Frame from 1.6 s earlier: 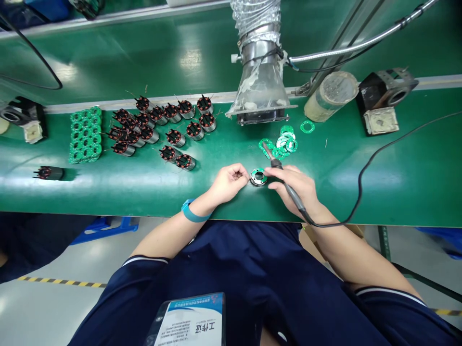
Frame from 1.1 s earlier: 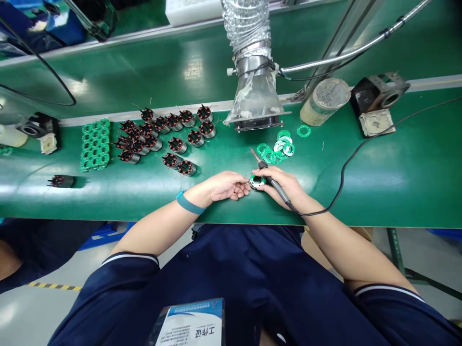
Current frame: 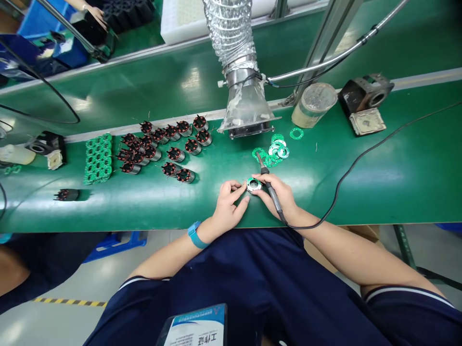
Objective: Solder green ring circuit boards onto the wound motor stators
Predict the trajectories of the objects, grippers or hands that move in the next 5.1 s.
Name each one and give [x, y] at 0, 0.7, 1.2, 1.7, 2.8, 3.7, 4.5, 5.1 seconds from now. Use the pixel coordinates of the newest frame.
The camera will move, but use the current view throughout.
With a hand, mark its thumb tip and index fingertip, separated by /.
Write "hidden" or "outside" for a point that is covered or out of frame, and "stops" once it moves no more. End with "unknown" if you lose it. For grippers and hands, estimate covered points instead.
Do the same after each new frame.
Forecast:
soldering iron: [271, 189] [269, 191] [260, 188] [258, 199] [284, 209] [263, 185] [265, 190] [293, 164]
motor stator with green ring board: [253, 185] [253, 187] [250, 186] [245, 186] [248, 185] [249, 186] [245, 188] [176, 94]
left hand: [247, 199]/[250, 184] [249, 196]/[246, 184] [248, 184]/[243, 186] [245, 186]/[241, 189] [243, 185]/[240, 189] [244, 189]/[239, 190] [252, 202]/[244, 180] [185, 102]/[176, 99]
right hand: [254, 191]/[255, 178] [252, 196]/[254, 179] [247, 193]/[248, 176] [249, 205]/[242, 193] [263, 201]/[255, 192] [251, 189]/[243, 177] [248, 193]/[250, 174] [282, 163]/[283, 153]

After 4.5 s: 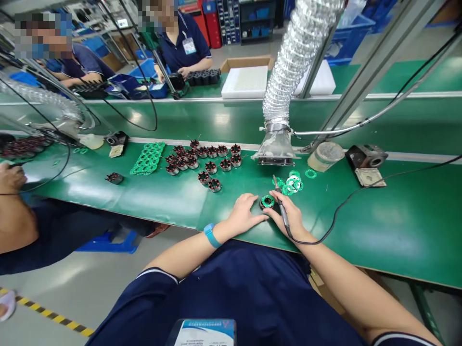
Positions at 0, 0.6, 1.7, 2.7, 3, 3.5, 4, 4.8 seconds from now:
soldering iron: [282, 209] [307, 194] [281, 210] [296, 211] [306, 224] [300, 227] stops
motor stator with green ring board: [266, 203] [227, 128] [211, 133] stops
wound motor stator: [214, 185] [214, 185] [215, 187] [255, 204] stops
left hand: [269, 218]/[264, 198] [231, 133]/[227, 130] [218, 192]/[212, 180] [257, 211]/[262, 200] [257, 209]/[264, 199] stops
right hand: [267, 208]/[272, 192] [298, 192]/[300, 184] [267, 210]/[271, 204] [283, 210]/[288, 191] [296, 220]/[293, 205] [284, 216]/[282, 213] [282, 216]/[279, 213] [287, 216]/[285, 212]

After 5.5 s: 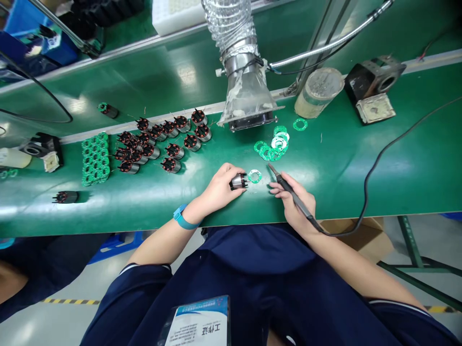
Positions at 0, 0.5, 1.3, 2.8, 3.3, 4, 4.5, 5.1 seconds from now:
soldering iron: [295, 197] [286, 183] [263, 182] [265, 183] [266, 178] [270, 180] [267, 184] [263, 179]
left hand: [243, 189]/[246, 174] [256, 196]/[247, 176] [251, 189]/[241, 177] [252, 187]/[242, 176] [251, 187]/[241, 178] [253, 188]/[245, 173] [236, 182]/[236, 184] [241, 172]/[235, 174]
right hand: [281, 191]/[283, 172] [266, 174]/[272, 169] [247, 188]/[245, 175] [250, 183]/[251, 177] [244, 189]/[250, 178] [250, 191]/[252, 174] [248, 190]/[248, 176] [244, 188]/[249, 178]

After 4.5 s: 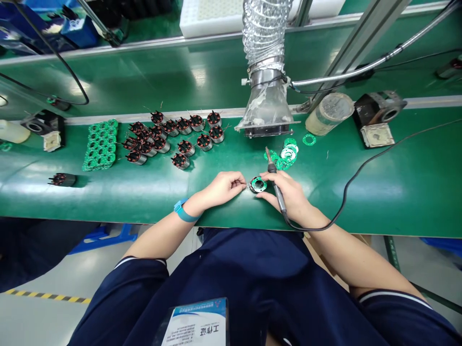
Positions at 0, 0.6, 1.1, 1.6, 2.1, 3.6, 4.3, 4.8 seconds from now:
soldering iron: [277, 190] [273, 185] [274, 189] [267, 200] [290, 213] [270, 190] stops
left hand: [246, 185]/[245, 187] [252, 176]/[245, 177] [246, 180]/[250, 180] [248, 182]/[246, 184] [248, 184]/[245, 185] [250, 181]/[240, 188] [244, 184]/[249, 185] [243, 194]/[247, 185]
right hand: [257, 195]/[260, 181] [253, 192]/[260, 183] [257, 193]/[258, 182] [251, 206]/[249, 188] [267, 204]/[263, 195] [254, 193]/[250, 181] [252, 193]/[253, 183] [252, 196]/[253, 181]

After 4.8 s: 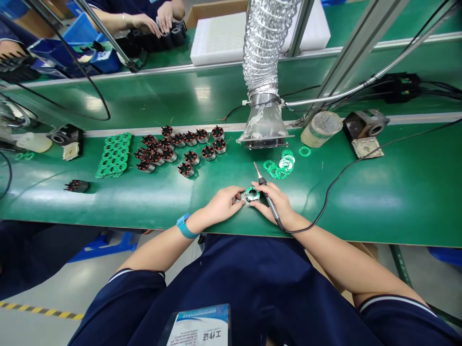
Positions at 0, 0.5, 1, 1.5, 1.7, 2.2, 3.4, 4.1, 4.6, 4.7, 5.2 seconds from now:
soldering iron: [268, 197] [266, 197] [288, 206] [285, 206] [284, 205] [287, 204] [266, 195] [267, 195] [263, 200] [269, 200] [284, 213]
left hand: [244, 201]/[247, 192] [248, 193]/[244, 195] [246, 191]/[243, 192] [247, 191]/[243, 193] [246, 191]/[243, 193] [246, 191]/[243, 192] [243, 192]/[244, 196] [246, 190]/[243, 192] stops
right hand: [252, 202]/[253, 188] [252, 201]/[250, 189] [270, 203]/[271, 184] [267, 203]/[262, 194] [267, 203]/[262, 194] [266, 200]/[264, 182] [252, 198]/[249, 189] [249, 200]/[253, 184] [250, 208]/[248, 192] [257, 207]/[259, 182] [263, 207]/[259, 197]

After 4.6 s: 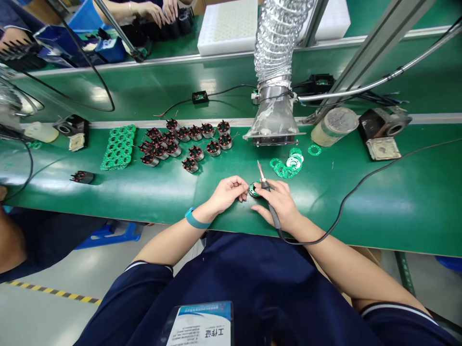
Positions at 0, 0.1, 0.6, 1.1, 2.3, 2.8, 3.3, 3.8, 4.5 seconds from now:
soldering iron: [269, 200] [276, 201] [291, 215] [291, 216] [271, 191] [271, 191] [274, 193] [307, 195] [305, 184]
wound motor stator: [255, 190] [255, 190] [256, 190] [256, 190] [255, 191] [257, 190] [258, 189] [255, 188] [204, 100]
green ring circuit board: [255, 189] [256, 189] [257, 189] [257, 189] [256, 189] [257, 188] [259, 188] [256, 185] [205, 97]
left hand: [251, 186]/[246, 189] [251, 186]/[247, 189] [253, 187]/[247, 188] [252, 187]/[247, 188] [248, 194]/[246, 192] [250, 190]/[247, 193] [251, 204]/[252, 187] [263, 197]/[259, 186] [207, 107]/[199, 103]
right hand: [255, 207]/[253, 190] [262, 207]/[266, 181] [269, 208]/[265, 197] [269, 208]/[265, 197] [254, 197]/[254, 183] [255, 197]/[255, 181] [254, 195]/[257, 179] [294, 189]/[292, 178] [292, 181]/[297, 170]

